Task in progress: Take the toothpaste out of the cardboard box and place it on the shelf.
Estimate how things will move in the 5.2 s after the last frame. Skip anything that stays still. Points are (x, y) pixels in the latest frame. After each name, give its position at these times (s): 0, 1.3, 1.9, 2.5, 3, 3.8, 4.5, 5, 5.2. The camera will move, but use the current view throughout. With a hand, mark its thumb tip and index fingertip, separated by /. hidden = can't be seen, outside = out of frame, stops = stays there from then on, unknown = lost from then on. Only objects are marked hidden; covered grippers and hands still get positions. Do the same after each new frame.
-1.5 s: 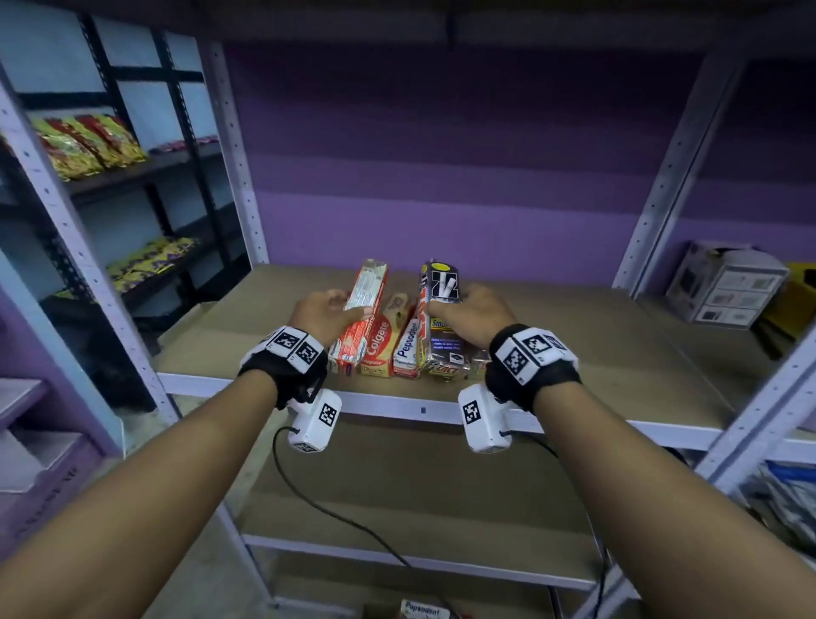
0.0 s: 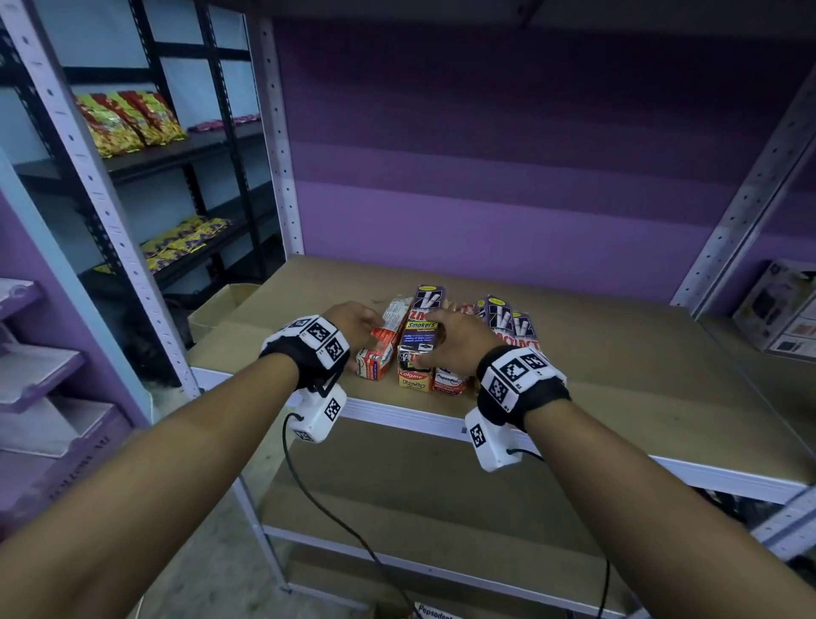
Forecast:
left hand: (380, 346)/(384, 327) (455, 488)/(453, 470) outside outside outside outside outside outside outside
right hand: (412, 362)/(427, 313) (509, 500)/(501, 480) outside outside outside outside outside outside outside

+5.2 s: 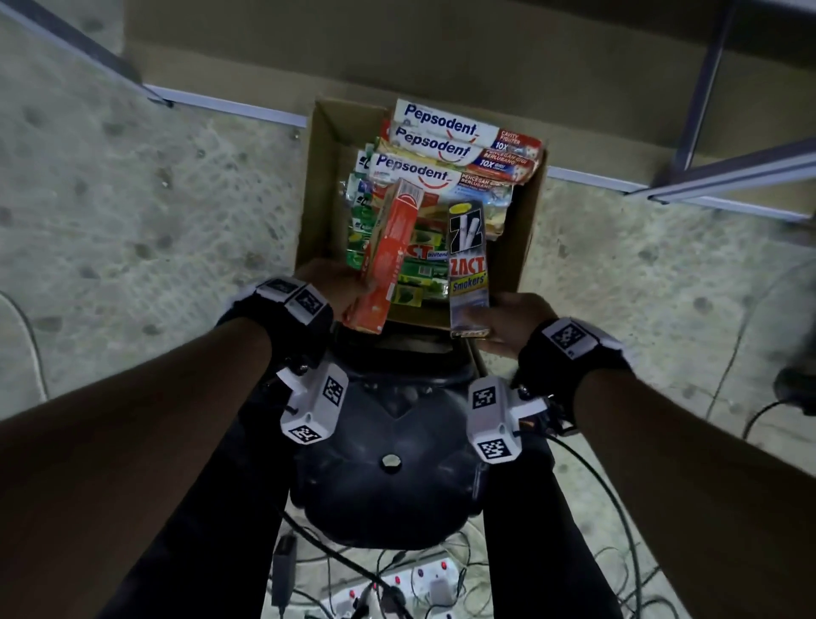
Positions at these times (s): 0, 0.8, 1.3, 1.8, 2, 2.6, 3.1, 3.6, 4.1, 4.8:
red and tan Colgate toothpaste box: (385, 255) (395, 262) (395, 262) (393, 252) (395, 248) (398, 305) hidden hidden hidden hidden
dark Zact Smokers toothpaste box: (468, 268) (459, 268) (458, 270) (472, 260) (481, 261) (551, 335) hidden hidden hidden hidden
left hand: (377, 282)/(367, 289) (393, 279)/(386, 279) (406, 269)/(397, 266) (401, 269)/(398, 251) (397, 272)/(396, 251) (402, 335)/(394, 289) unknown
right hand: (459, 313)/(465, 305) (447, 294)/(457, 303) (433, 280)/(460, 289) (429, 277)/(438, 260) (441, 281)/(462, 263) (484, 344)/(526, 308) outside/(711, 503) unknown

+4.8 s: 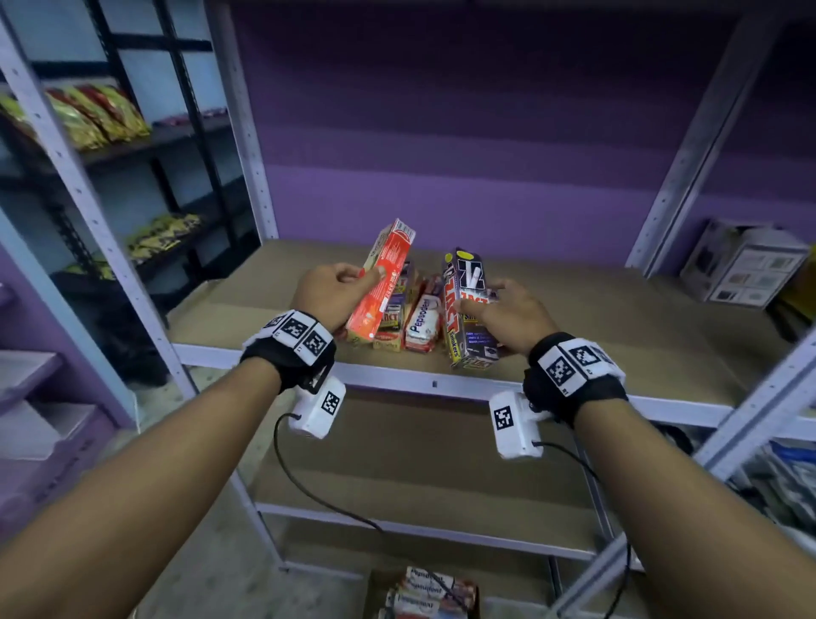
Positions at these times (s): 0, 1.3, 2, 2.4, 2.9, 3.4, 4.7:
red and tan Colgate toothpaste box: (380, 281) (354, 292) (361, 280) (360, 280) (360, 280) hidden hidden
dark Zact Smokers toothpaste box: (467, 304) (418, 298) (421, 291) (422, 294) (422, 294) hidden hidden
left hand: (382, 267)/(369, 276) (367, 301)/(362, 275) (375, 298)/(372, 282) (401, 342)/(399, 333) (415, 455)/(413, 443) (408, 569)/(408, 580) (407, 617)/(406, 591)
right hand: (455, 301)/(478, 283) (414, 327)/(421, 295) (430, 326)/(427, 298) (469, 363)/(461, 352) (485, 470)/(479, 458) (471, 595)/(471, 593) outside

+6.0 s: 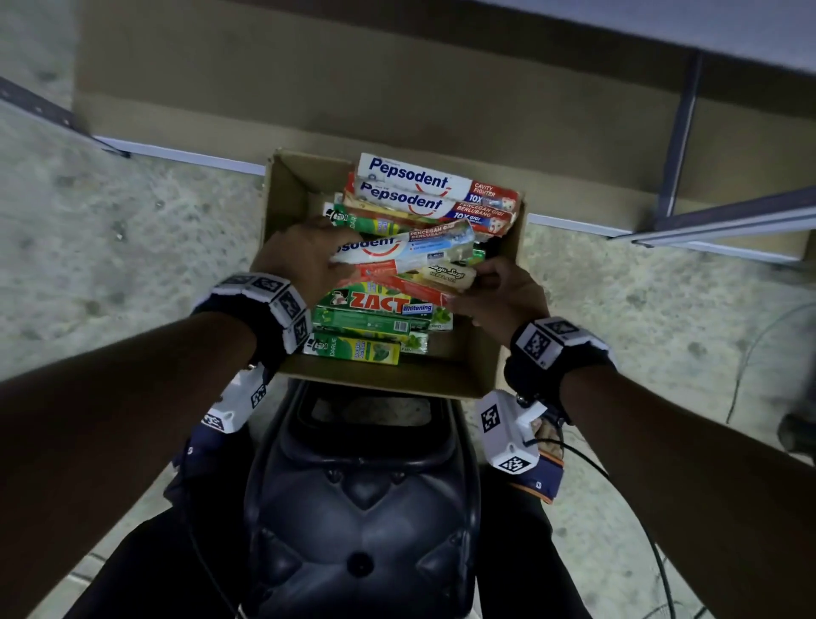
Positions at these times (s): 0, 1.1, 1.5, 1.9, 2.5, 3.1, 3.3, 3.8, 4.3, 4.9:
white and light blue Pepsodent box: (404, 248) (359, 267) (360, 261) (356, 247) (367, 249) (367, 316) (355, 354) (195, 600) hidden hidden
red and tan Colgate toothpaste box: (416, 278) (418, 276) (422, 254) (425, 255) (428, 258) (455, 343) (477, 389) hidden hidden hidden
left hand: (356, 267)/(362, 234) (342, 311)/(332, 290) (345, 303)/(334, 275) (346, 296)/(341, 275) (362, 304)/(363, 261) (360, 391)/(360, 340) (346, 441)/(344, 388) outside unknown
right hand: (442, 299)/(467, 272) (430, 225)/(434, 200) (426, 200)/(442, 169) (419, 277)/(448, 248) (408, 278)/(423, 261) (423, 366)/(437, 350) (433, 426)/(451, 381) outside unknown

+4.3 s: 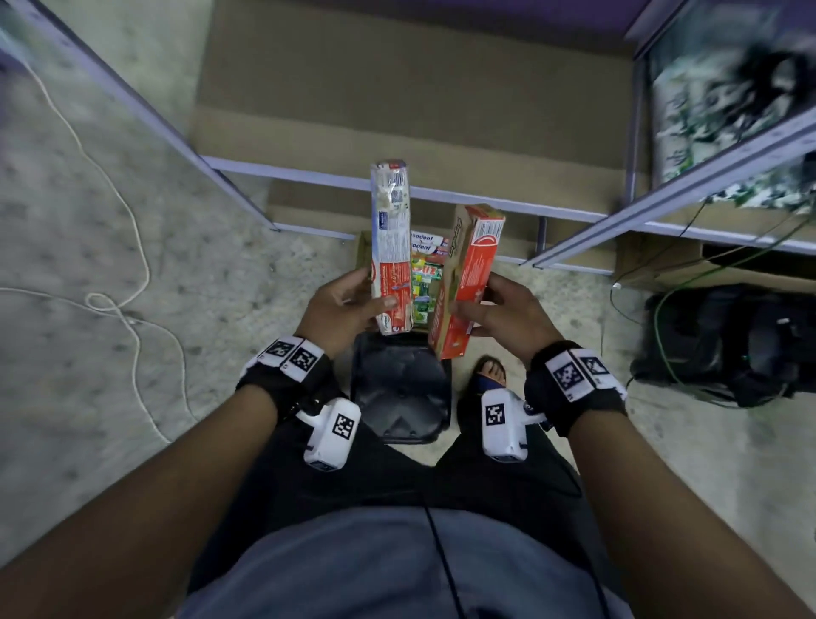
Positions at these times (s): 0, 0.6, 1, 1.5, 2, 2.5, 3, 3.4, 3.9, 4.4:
white and light blue Pepsodent box: (391, 248) (397, 64) outside hidden outside outside outside outside outside outside
red and tan Colgate toothpaste box: (465, 281) (546, 118) outside hidden outside outside outside outside outside outside
left hand: (396, 301)/(392, 267) (405, 161)/(388, 93) outside unknown
right hand: (454, 304)/(454, 283) (511, 162)/(519, 124) outside unknown

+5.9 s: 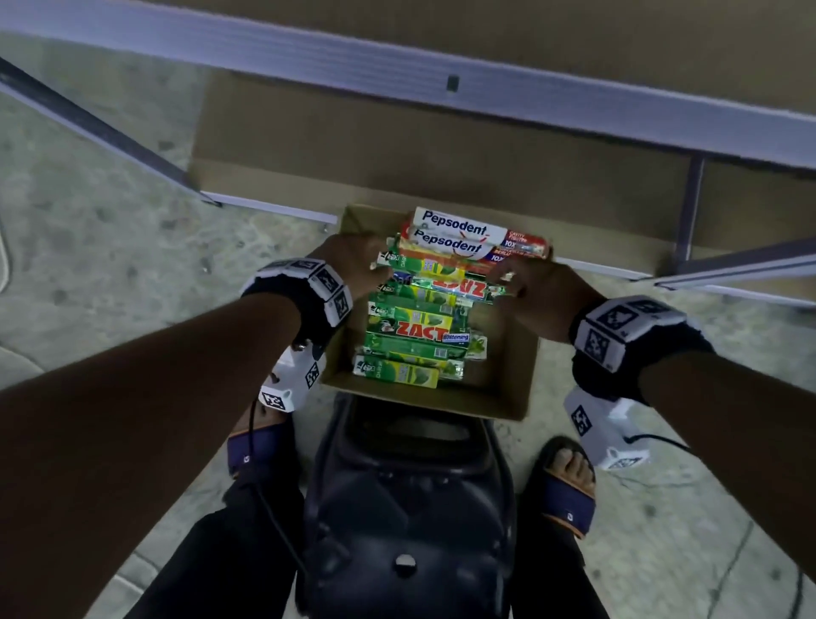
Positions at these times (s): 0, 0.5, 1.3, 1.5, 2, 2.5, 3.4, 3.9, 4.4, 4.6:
Pepsodent toothpaste twin pack: (472, 237) (461, 236) (493, 238) (510, 243) (510, 257) (488, 285) (456, 304) (463, 305) (465, 308) (475, 311)
red and yellow Colgate toothpaste box: (444, 259) (444, 259) (455, 251) (460, 250) (453, 274) (407, 284) (412, 303) stops
left hand: (393, 267)/(387, 248) (410, 258)/(408, 226) (422, 269)/(424, 226) (425, 272)/(428, 227) (425, 290)/(433, 257) (390, 320)/(386, 309) (403, 343)/(397, 323) (413, 324)/(400, 313) (412, 332)/(401, 315) (413, 332)/(400, 316)
right hand: (495, 300)/(485, 282) (489, 265)/(496, 220) (517, 259)/(521, 240) (530, 265)/(537, 249) (523, 284)/(534, 267) (478, 310)/(503, 296) (452, 328)/(471, 316) (453, 329)/(464, 309) (454, 333)/(463, 313) (466, 338)/(473, 313)

